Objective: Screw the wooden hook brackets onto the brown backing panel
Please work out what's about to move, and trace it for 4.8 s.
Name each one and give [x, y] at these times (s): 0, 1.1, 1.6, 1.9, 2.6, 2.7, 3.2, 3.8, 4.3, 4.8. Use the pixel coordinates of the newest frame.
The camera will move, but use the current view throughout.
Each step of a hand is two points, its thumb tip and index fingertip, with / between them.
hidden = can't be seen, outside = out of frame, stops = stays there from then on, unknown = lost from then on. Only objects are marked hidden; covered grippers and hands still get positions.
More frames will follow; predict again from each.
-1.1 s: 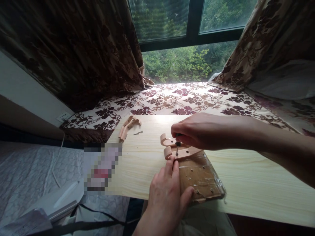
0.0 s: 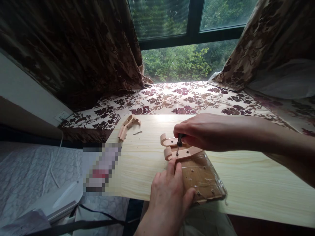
right hand: [188, 139]/[191, 143] [186, 140]/[189, 144] [185, 139]/[188, 144] [181, 141]/[187, 143] [184, 142]/[184, 145] [185, 140]/[188, 145] [186, 140]/[186, 143] [186, 139]/[188, 143] [181, 140]/[185, 142] [178, 139]/[185, 142]

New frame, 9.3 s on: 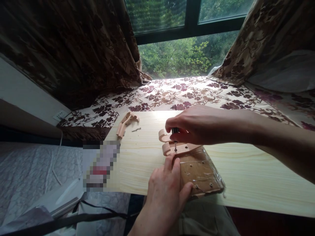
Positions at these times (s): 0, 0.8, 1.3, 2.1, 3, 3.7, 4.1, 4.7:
right hand: [176, 135]/[181, 137] [180, 131]/[186, 136] [181, 135]/[185, 138] [176, 134]/[182, 136] [181, 137]/[183, 140] [183, 135]/[183, 139] [181, 136]/[184, 139] [180, 135]/[185, 137]

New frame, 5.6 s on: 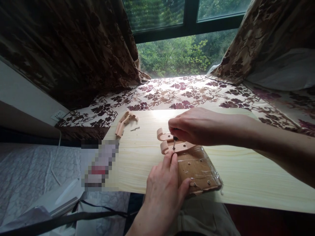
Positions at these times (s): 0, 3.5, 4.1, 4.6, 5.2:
left hand: [183, 178]/[176, 155] [186, 180]/[180, 160] stops
right hand: [179, 132]/[185, 136] [170, 126]/[176, 128] [171, 135]/[175, 135] [169, 133]/[173, 134] [170, 135]/[170, 132]

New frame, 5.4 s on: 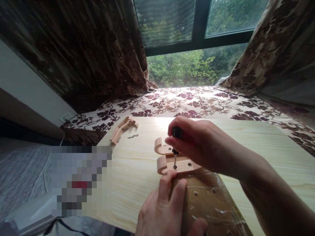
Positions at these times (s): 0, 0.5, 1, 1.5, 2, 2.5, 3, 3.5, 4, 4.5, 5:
small screwdriver with green and black handle: [176, 144] [177, 145] [177, 146] [177, 147] [176, 146] [174, 148] [176, 149] [176, 147] [167, 163] [167, 156] [170, 156]
left hand: [189, 218]/[185, 184] [189, 216]/[186, 182] [190, 217]/[186, 183] [190, 216]/[185, 183] [193, 218]/[186, 183] [197, 217]/[189, 189] [196, 220]/[187, 187] [199, 233]/[186, 185] outside/[185, 189] outside/[181, 183] outside/[183, 182]
right hand: [168, 144]/[174, 142] [168, 145]/[179, 148] [174, 147]/[174, 146] [170, 147]/[176, 151] [169, 136]/[176, 141] [167, 137]/[172, 139] [180, 151]/[176, 149] [179, 149]/[178, 146] [163, 162]/[170, 167] [167, 155]/[172, 160] [169, 159]/[173, 160]

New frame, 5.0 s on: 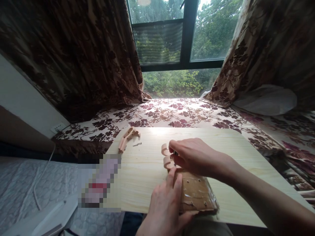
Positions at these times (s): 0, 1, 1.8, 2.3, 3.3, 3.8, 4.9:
left hand: [189, 213]/[182, 173] [190, 214]/[180, 175] [185, 218]/[180, 176] [169, 195]/[180, 176] [171, 198]/[179, 176] [172, 197]/[180, 177] [185, 219]/[180, 176]
right hand: [175, 156]/[177, 156] [177, 153]/[180, 155] [176, 152]/[179, 155] [176, 150]/[180, 154] [177, 151]/[180, 155] [177, 150]/[181, 155] [179, 147]/[181, 152]

